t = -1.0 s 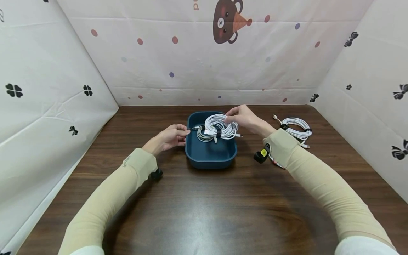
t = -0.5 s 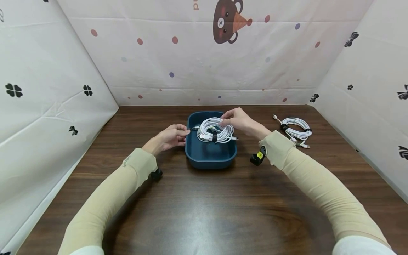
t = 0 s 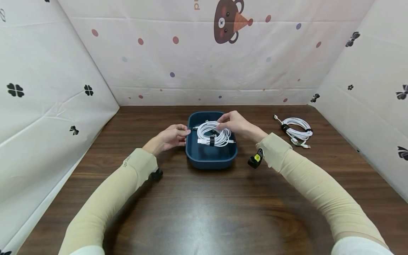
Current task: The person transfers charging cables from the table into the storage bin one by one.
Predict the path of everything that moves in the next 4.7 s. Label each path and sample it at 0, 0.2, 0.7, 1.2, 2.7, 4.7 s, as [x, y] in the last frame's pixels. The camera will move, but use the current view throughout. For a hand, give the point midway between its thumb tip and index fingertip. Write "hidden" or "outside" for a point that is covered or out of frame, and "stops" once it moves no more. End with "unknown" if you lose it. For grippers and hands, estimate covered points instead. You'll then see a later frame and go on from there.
white coiled cable with one black strap: [214, 134] [213, 135] [211, 140] [210, 148] stops
right hand: [218, 126] [217, 128] [215, 132] [213, 130] [298, 108] [313, 126]

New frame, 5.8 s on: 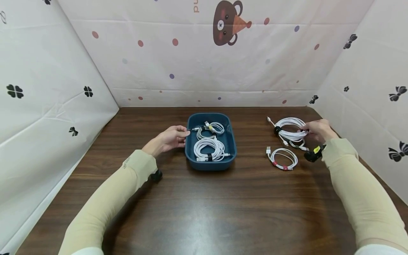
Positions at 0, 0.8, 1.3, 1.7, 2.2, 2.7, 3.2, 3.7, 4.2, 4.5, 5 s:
large white coiled cable with two black straps: [291, 129] [285, 127] [280, 126] [277, 126] [273, 125] [268, 124] [261, 122] [256, 122] [253, 120] [249, 120] [242, 119]
right hand: [305, 128] [298, 126] [292, 124] [288, 123] [287, 122] [281, 119] [274, 118] [270, 117] [265, 117] [262, 115] [255, 115]

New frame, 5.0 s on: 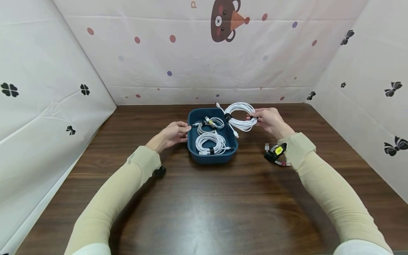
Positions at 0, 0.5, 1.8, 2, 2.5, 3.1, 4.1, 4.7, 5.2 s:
large white coiled cable with two black straps: [241, 116] [235, 117] [223, 117] [221, 118] [219, 119] [217, 121] [211, 127] stops
right hand: [254, 112] [248, 112] [235, 112] [234, 113] [232, 114] [229, 115] [227, 109] [257, 102] [285, 112]

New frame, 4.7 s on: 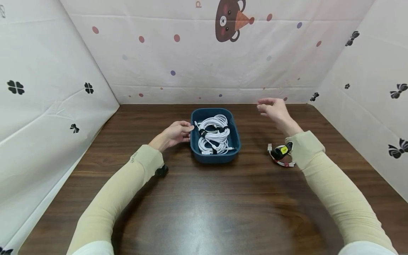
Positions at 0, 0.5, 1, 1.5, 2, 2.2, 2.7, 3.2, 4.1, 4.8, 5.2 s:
small white coiled cable: [299, 139] [299, 139] [299, 139] [299, 139] [299, 139] [300, 139] [293, 136] [285, 131] [275, 124] [266, 120] [258, 118]
right hand: [260, 102] [288, 113] [305, 133] [307, 134] [310, 134] [310, 133] [300, 132] [293, 128] [283, 121] [272, 116] [266, 114]

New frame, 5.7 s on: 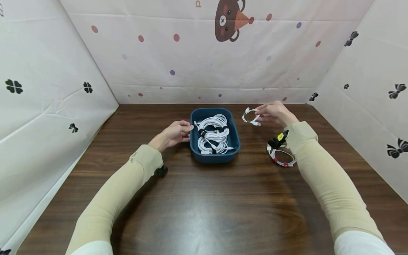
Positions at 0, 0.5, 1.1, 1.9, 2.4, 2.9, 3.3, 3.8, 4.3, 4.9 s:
small white coiled cable: [251, 116] [243, 114] [236, 114] [221, 122] stops
right hand: [259, 111] [251, 108] [243, 107] [230, 108] [244, 105] [266, 113] [278, 129] [283, 144] [288, 149] [290, 149]

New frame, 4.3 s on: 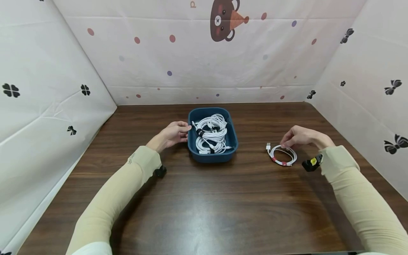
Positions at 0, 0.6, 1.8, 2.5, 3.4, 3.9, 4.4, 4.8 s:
white coiled cable with red ties: [283, 155] [284, 153] [276, 142] [270, 133] [260, 123] [254, 119] [246, 116] [237, 114]
right hand: [286, 147] [288, 147] [284, 138] [278, 130] [268, 119] [261, 114] [253, 110] [243, 108]

